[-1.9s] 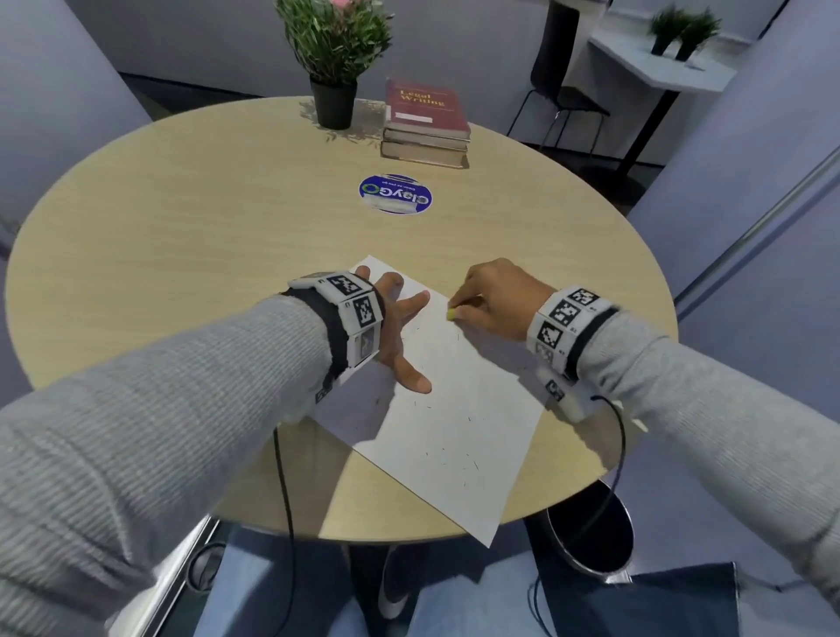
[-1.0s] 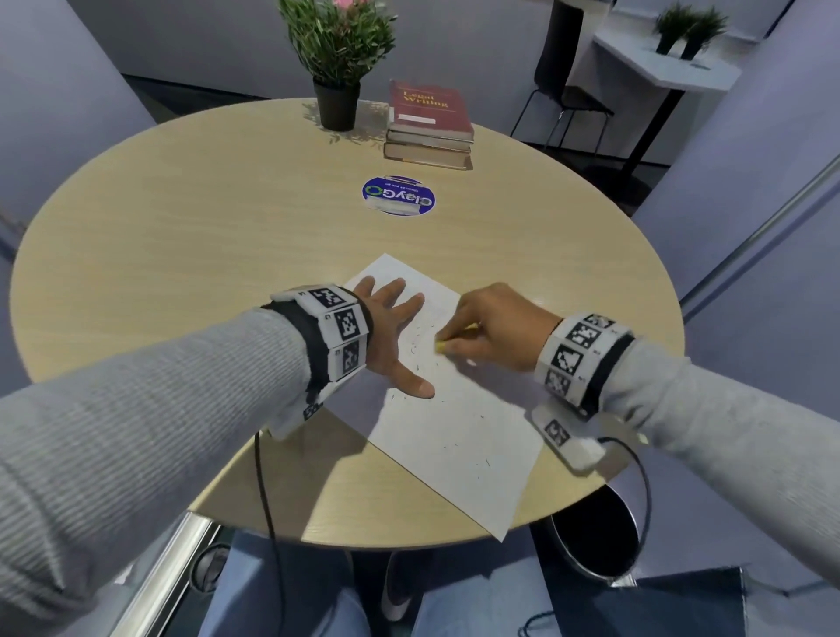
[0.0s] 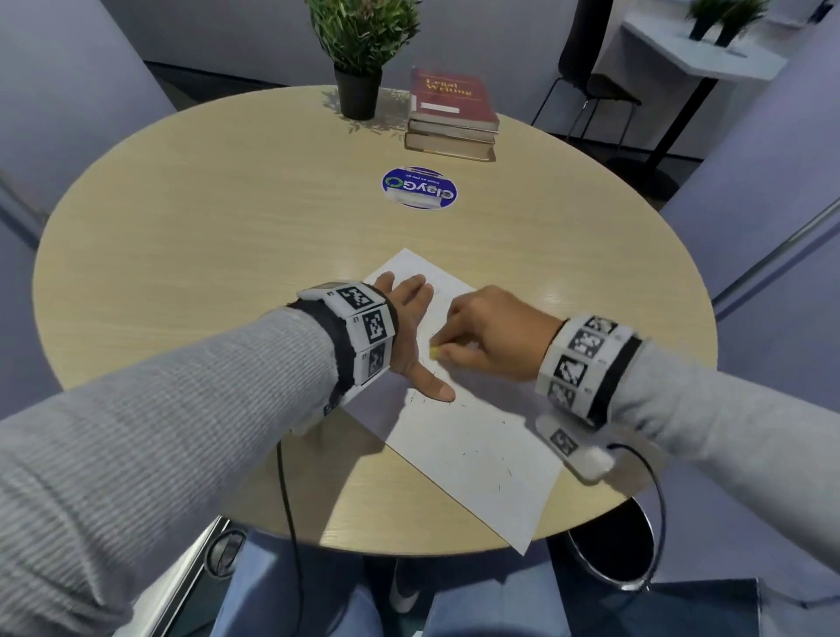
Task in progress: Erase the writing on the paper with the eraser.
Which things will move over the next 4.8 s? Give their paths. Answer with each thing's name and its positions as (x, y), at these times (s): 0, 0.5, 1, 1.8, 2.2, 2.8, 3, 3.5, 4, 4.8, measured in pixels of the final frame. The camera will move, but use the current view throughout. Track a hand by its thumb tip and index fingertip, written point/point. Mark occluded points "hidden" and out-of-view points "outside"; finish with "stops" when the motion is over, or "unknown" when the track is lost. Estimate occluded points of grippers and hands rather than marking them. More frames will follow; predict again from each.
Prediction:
yellow eraser: (436, 352) (479, 306) (438, 352) (427, 346) (441, 333) (421, 345) (462, 297) (454, 296) (440, 316) (414, 356)
left hand: (453, 393)/(427, 283) (455, 393)/(429, 284) (439, 371)/(429, 277) (439, 372)/(431, 276) (440, 374)/(430, 277) (435, 372)/(431, 277) (439, 373)/(430, 277) (439, 379)/(424, 290) (424, 383)/(427, 278) (407, 364)/(425, 276)
right hand: (441, 352)/(440, 355) (476, 306)/(475, 305) (445, 350)/(445, 357) (435, 346)/(434, 354) (447, 335)/(442, 339) (431, 344)/(431, 354) (464, 294)/(460, 297) (459, 291)/(452, 295) (413, 347)/(418, 359) (419, 356)/(417, 364)

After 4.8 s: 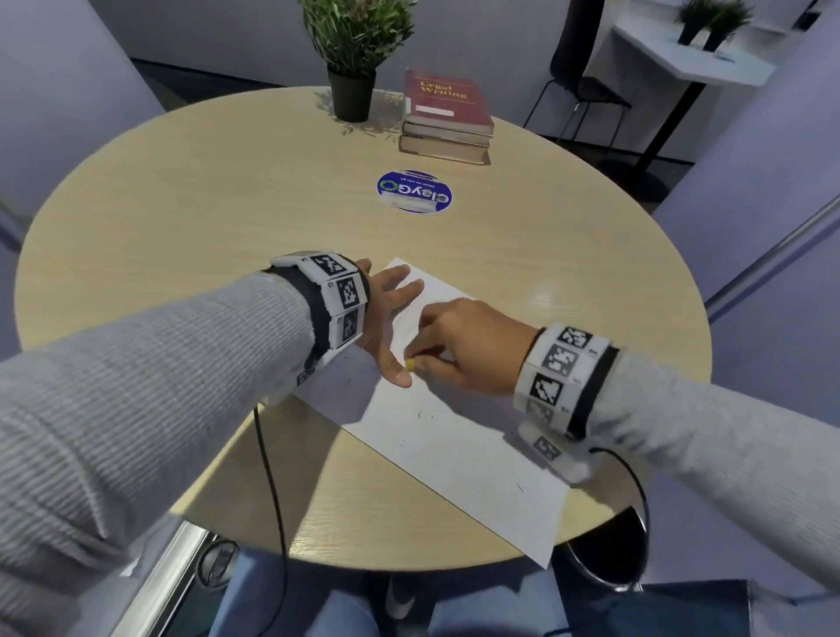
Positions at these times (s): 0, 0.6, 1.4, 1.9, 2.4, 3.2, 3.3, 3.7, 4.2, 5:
yellow eraser: (411, 364) (441, 315) (469, 291) (519, 281) (493, 307) (502, 324) (476, 372) (489, 363) (521, 318) (540, 324)
left hand: (404, 371)/(421, 282) (427, 384)/(421, 284) (424, 390)/(423, 282) (432, 372)/(420, 272) (462, 411)/(447, 296) (457, 411)/(446, 296) (457, 412)/(445, 296) (457, 415)/(446, 296) (507, 443)/(476, 312) (504, 447)/(474, 314)
right hand: (416, 365)/(414, 372) (441, 313)/(440, 315) (475, 286)/(468, 287) (512, 290)/(510, 282) (489, 314)/(492, 318) (501, 328)/(511, 337) (475, 376)/(481, 380) (484, 372)/(497, 375) (508, 325)/(521, 326) (529, 330)/(546, 332)

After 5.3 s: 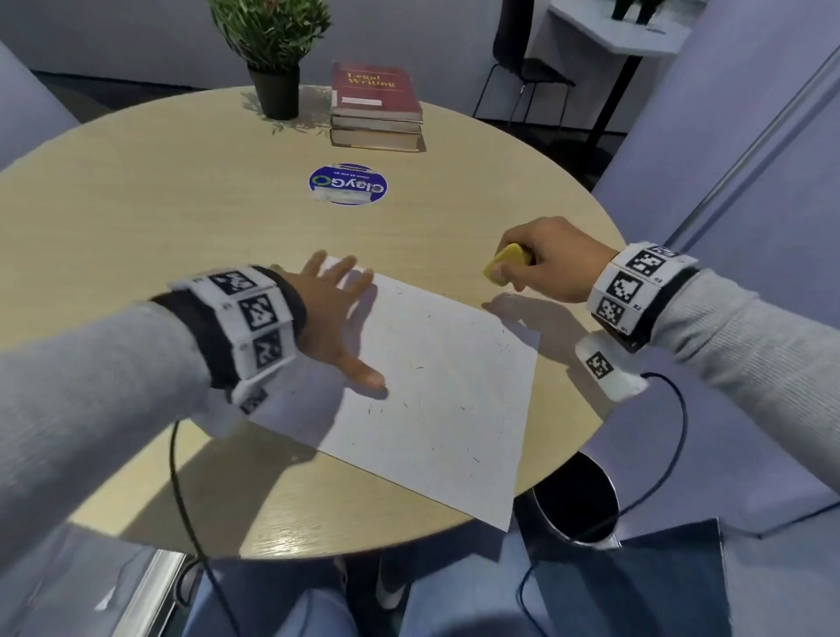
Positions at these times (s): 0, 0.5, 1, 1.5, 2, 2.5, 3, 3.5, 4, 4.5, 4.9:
yellow eraser: (505, 263) (394, 318) (374, 279) (347, 325) (374, 278) (384, 269) (368, 315) (342, 349) (373, 283) (342, 340) (374, 282)
left hand: (402, 389)/(371, 266) (354, 371)/(345, 261) (349, 371)/(339, 270) (349, 372)/(341, 273) (348, 374)/(341, 273) stops
right hand: (492, 267)/(502, 275) (386, 326)/(404, 327) (369, 288)/(391, 290) (346, 333)/(364, 331) (368, 291)/(390, 286) (378, 278)/(391, 279) (356, 322)/(354, 312) (329, 355)/(333, 349) (358, 289)/(366, 287) (334, 340)/(340, 336) (363, 287)/(368, 283)

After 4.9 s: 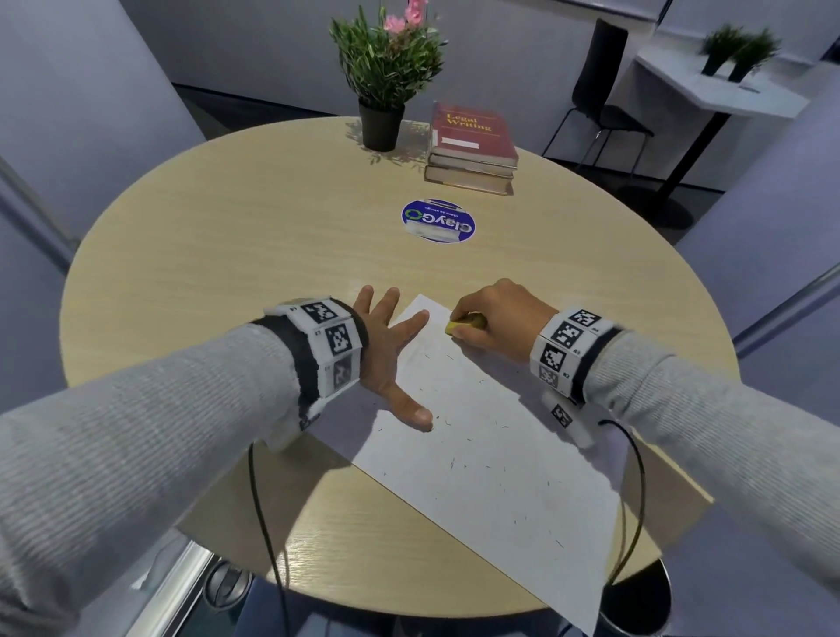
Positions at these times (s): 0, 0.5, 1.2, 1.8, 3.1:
yellow eraser: (461, 324) (414, 381) (431, 351) (433, 355) (447, 327)
left hand: (429, 421)/(427, 306) (416, 418)/(423, 308) (412, 419)/(422, 307) (414, 425)/(423, 309) (401, 412)/(426, 301)
right hand: (451, 328)/(453, 323) (419, 379)/(428, 377) (432, 350)/(434, 347) (434, 358)/(437, 355) (441, 333)/(440, 331)

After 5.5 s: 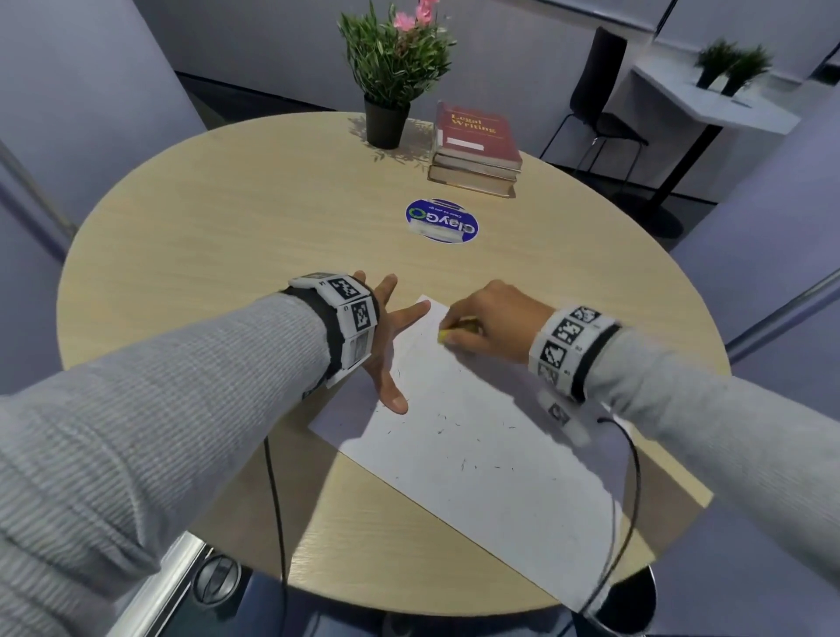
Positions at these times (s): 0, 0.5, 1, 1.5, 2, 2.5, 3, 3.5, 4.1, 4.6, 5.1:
yellow eraser: (451, 332) (441, 341) (430, 346) (446, 319) (408, 369) (443, 321) (426, 336) (412, 350) (405, 347) (431, 313) (412, 346)
right hand: (441, 336)/(441, 333) (437, 338)/(437, 336) (427, 347)/(427, 344) (443, 324)/(445, 322) (414, 370)/(413, 371) (435, 327)/(434, 324) (426, 336)/(425, 336) (412, 350)/(410, 350) (408, 348)/(409, 352) (423, 319)/(433, 312) (412, 345)/(408, 339)

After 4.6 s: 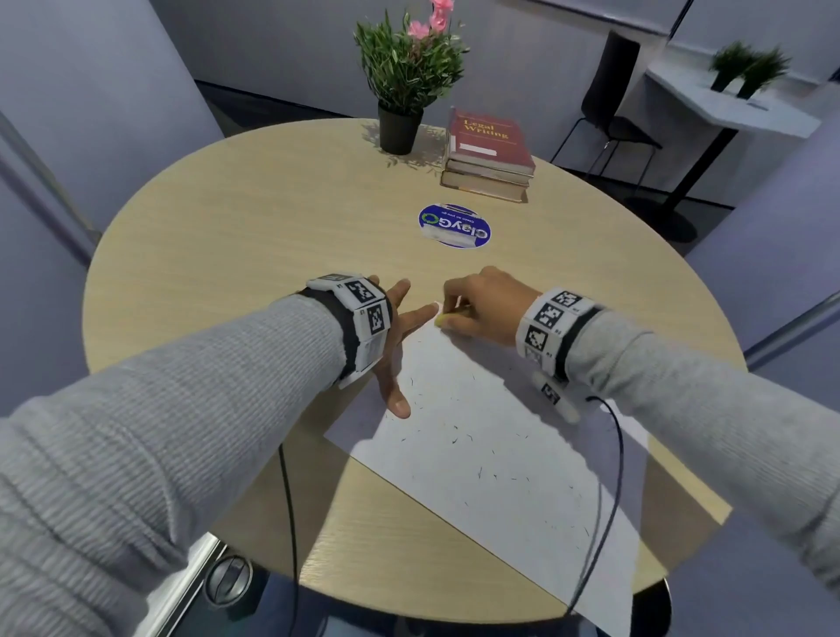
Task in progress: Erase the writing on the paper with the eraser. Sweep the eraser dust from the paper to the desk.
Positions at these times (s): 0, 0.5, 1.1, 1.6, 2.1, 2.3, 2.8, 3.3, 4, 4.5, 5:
yellow eraser: (445, 318) (426, 351) (443, 344) (420, 401) (532, 321) (552, 337) (473, 389) (553, 332) (720, 404) (715, 410) (715, 410)
white sheet of paper: (491, 460) (491, 460) (491, 460) (491, 460) (491, 460) (491, 460) (491, 460) (482, 456) (496, 440) (492, 440) (478, 462)
left hand: (408, 414)/(438, 305) (404, 416)/(441, 303) (411, 416)/(442, 302) (403, 417)/(438, 302) (404, 419)/(438, 306) (433, 394)/(430, 291) (461, 433)/(448, 330) (447, 426)/(447, 329) (508, 340)/(523, 299) (427, 563)/(417, 503) outside/(383, 558)
right hand: (437, 324)/(447, 317) (426, 350)/(422, 344) (437, 348)/(436, 346) (416, 397)/(421, 396) (522, 324)/(526, 309) (547, 338)/(543, 329) (462, 390)/(467, 375) (538, 338)/(539, 321) (675, 400)/(672, 366) (521, 622)/(498, 563) outside/(328, 510)

